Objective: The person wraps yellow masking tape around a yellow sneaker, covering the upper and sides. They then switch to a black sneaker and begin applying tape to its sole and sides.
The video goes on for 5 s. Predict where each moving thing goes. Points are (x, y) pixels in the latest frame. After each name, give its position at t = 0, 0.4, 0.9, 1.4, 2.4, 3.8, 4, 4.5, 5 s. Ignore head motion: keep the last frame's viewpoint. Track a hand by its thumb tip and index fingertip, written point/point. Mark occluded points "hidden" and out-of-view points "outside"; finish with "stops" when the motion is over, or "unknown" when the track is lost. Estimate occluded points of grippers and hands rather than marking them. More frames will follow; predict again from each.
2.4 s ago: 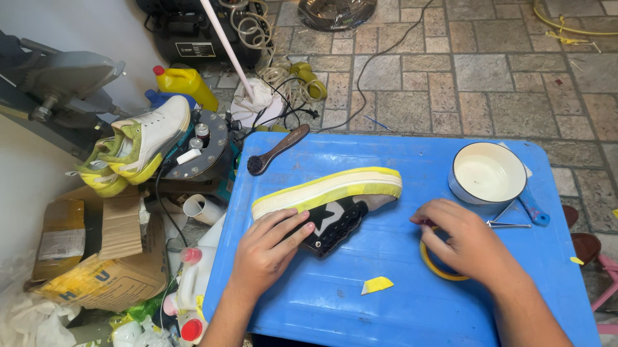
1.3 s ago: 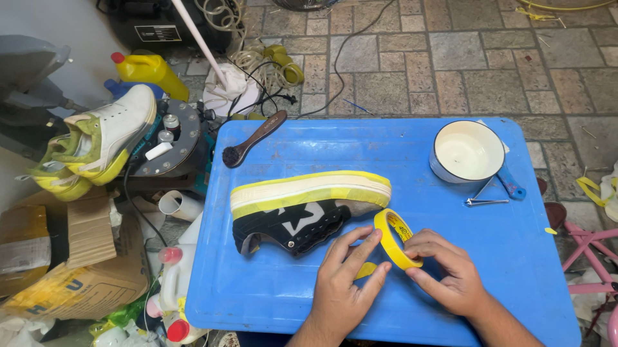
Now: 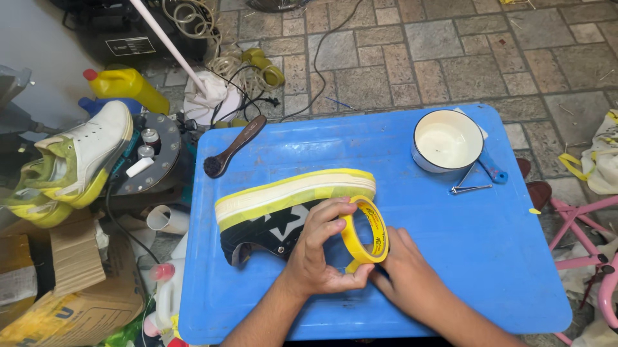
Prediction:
black sneaker with white star and taped sole: (288, 210) (288, 210) (288, 210) (288, 210) (288, 210) (288, 210) (288, 210) (288, 210) (301, 206)
yellow masking tape roll: (365, 229) (369, 237) (393, 219) (401, 218) (397, 216) (379, 212) (371, 217) (378, 232) (368, 209)
small blade with yellow taped handle: hidden (419, 254) (436, 222) (450, 218) (449, 223) hidden (407, 256) stops
left hand: (373, 265)/(343, 224) (375, 271)/(361, 235) (400, 243)/(392, 205) (407, 243)/(402, 208) (406, 243)/(402, 213) (374, 229)/(378, 215) (367, 220)/(367, 204) (313, 223)/(320, 219) (295, 206)/(287, 203)
right hand: (371, 278)/(364, 253) (431, 263)/(421, 252) (418, 221)/(419, 222) (417, 222)/(419, 223) (412, 222)/(412, 225) (428, 245)/(430, 232) (411, 247)/(413, 214) (365, 218)/(395, 222) (368, 215)/(384, 212)

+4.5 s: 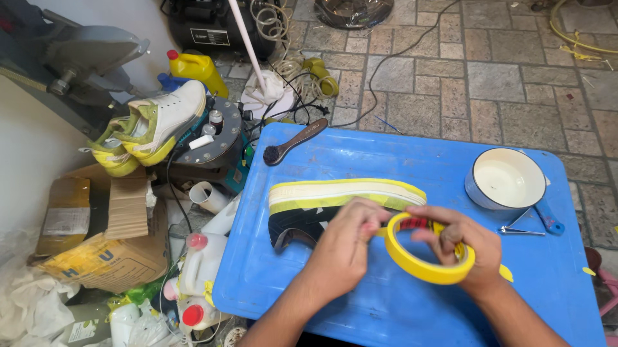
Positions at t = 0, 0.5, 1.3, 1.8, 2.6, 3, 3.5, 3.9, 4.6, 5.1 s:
black sneaker with white star and taped sole: (336, 203) (352, 208) (358, 209) (354, 214) (355, 215) (356, 217) (351, 215) (346, 215) (345, 207) (342, 206)
yellow masking tape roll: (430, 248) (417, 225) (410, 225) (406, 223) (431, 224) (426, 225) (426, 217) (431, 220) (427, 209) (420, 221)
left hand: (371, 224)/(377, 222) (351, 206)/(343, 202) (354, 209)/(346, 205) (355, 207)/(355, 203) (358, 214)/(362, 206) (367, 213)/(359, 206) (379, 206)/(380, 194) (318, 259)/(298, 249) (336, 225)/(352, 214) (329, 214)/(344, 213)
right hand: (417, 232)/(450, 241) (418, 230)/(438, 230) (435, 233)/(426, 211) (417, 224)/(437, 211) (463, 241)/(446, 213) (448, 245)/(437, 213) (442, 238)/(439, 200) (452, 237)/(441, 201) (427, 224)/(436, 202) (427, 226)/(438, 216)

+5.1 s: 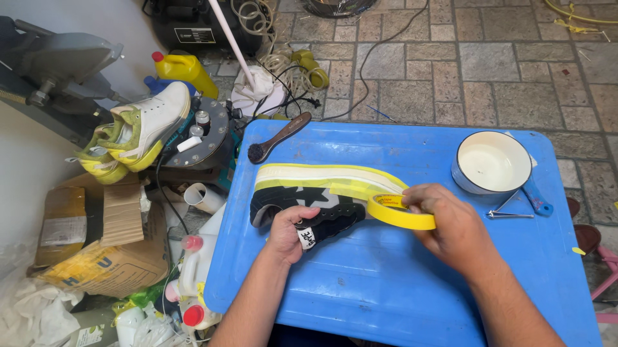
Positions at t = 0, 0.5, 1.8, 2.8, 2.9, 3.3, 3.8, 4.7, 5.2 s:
black sneaker with white star and taped sole: (326, 199) (325, 201) (335, 208) (330, 206) (331, 206) (332, 206) (329, 205) (326, 235) (324, 227)
yellow masking tape roll: (402, 211) (400, 213) (420, 248) (419, 247) (421, 246) (427, 243) (428, 188) (427, 209) (433, 207)
left hand: (313, 207)/(329, 206) (317, 208)/(297, 200) (369, 211)/(372, 173) (387, 212)/(394, 183) (387, 212)/(394, 183) (390, 217)/(397, 179) (373, 178)/(379, 165) (378, 232)/(382, 209) (380, 263)/(391, 208)
right hand: (408, 216)/(419, 205) (416, 217)/(418, 207) (423, 279)/(431, 264) (419, 276)/(428, 255) (420, 274)/(430, 256) (429, 264)/(436, 249) (445, 184)/(435, 177) (434, 190)/(438, 180) (445, 192)/(449, 186)

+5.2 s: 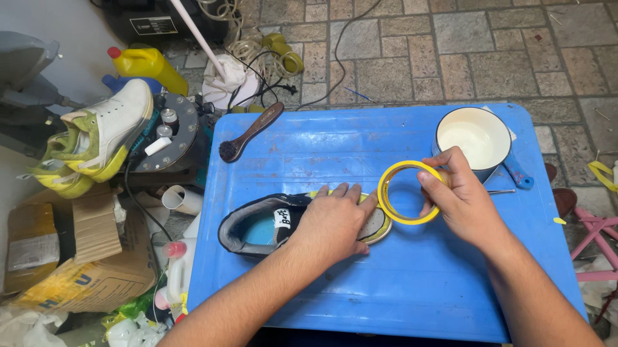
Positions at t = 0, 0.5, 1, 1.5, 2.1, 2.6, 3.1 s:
black sneaker with white star and taped sole: (301, 224) (300, 225) (300, 214) (301, 211) stops
yellow masking tape roll: (410, 193) (418, 201) (417, 181) (417, 185) (412, 187) (419, 194) (409, 202)
left hand: (362, 255)/(369, 197) (365, 249)/(377, 192) (369, 226)/(372, 174) (370, 222)/(377, 173) (372, 211)/(380, 167) stops
right hand: (422, 176)/(425, 169) (430, 185)/(428, 172) (441, 174)/(429, 151) (439, 178)/(426, 157) (433, 181)/(423, 157) (440, 182)/(422, 164) (429, 187)/(409, 173)

